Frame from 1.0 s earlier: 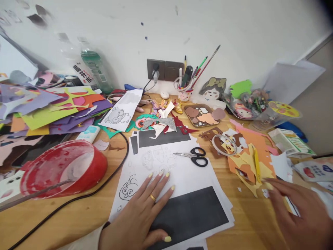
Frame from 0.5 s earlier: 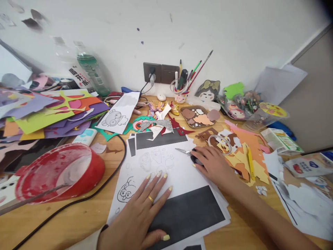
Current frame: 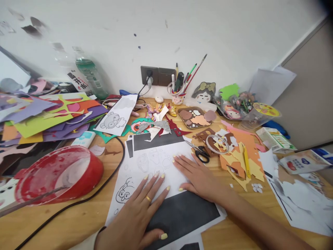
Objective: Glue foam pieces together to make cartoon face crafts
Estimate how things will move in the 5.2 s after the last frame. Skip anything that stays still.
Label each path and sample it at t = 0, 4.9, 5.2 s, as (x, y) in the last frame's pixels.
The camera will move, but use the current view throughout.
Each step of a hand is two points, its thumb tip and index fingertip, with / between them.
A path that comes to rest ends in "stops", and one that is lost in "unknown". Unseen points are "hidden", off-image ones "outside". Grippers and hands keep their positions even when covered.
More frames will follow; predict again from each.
right hand: (180, 185)/(175, 162) (215, 147)/(212, 149) (215, 147)/(211, 149)

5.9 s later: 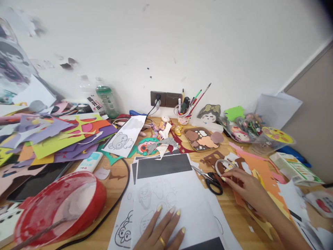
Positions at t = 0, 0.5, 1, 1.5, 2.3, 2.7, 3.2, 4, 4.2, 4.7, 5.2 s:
left hand: (170, 246)/(184, 233) (171, 247)/(184, 233) (170, 247)/(184, 234) (171, 249)/(185, 235) (169, 247)/(187, 238) outside/(187, 237) outside/(186, 235) outside/(184, 234) (171, 246)/(186, 235) outside/(175, 212) outside/(176, 211)
right hand: (224, 176)/(222, 179) (225, 177)/(222, 179) (218, 170)/(215, 172) (249, 189)/(247, 188) (295, 226)/(290, 218) (286, 223)/(281, 217) (281, 219)/(276, 215) (268, 217)/(263, 211) (221, 219)/(213, 205) outside/(188, 208) (197, 248)/(188, 207)

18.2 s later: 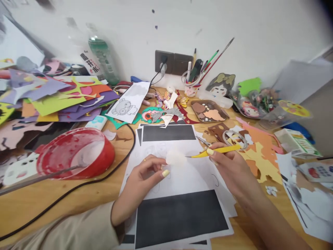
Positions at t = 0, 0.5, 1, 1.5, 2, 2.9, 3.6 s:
yellow tweezers: (216, 151) (207, 157) (220, 192) (184, 188) (213, 164) (208, 168) (206, 170)
small white foam piece: (175, 158) (167, 168) (163, 160) (166, 162) (168, 163) (167, 181) (167, 184)
left hand: (167, 170)/(168, 167) (167, 166)/(163, 176) (158, 156)/(166, 161) (161, 162)/(160, 170) (163, 162)/(161, 171) (166, 165)/(171, 175) (169, 170)/(166, 177)
right hand: (210, 152)/(210, 149) (200, 158)/(201, 155) (206, 191)/(201, 189) (206, 203)/(199, 199) (205, 166)/(206, 159) (198, 171)/(199, 169) (196, 173)/(197, 173)

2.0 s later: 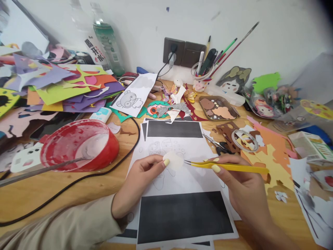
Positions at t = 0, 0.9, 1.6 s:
yellow tweezers: (225, 167) (218, 170) (216, 171)
small white foam piece: (174, 161) (173, 180) (172, 183)
left hand: (169, 160)/(167, 169) (173, 163)/(177, 174) (175, 169)/(172, 176)
right hand: (215, 167)/(217, 161) (206, 172)/(208, 170) (204, 174)/(205, 174)

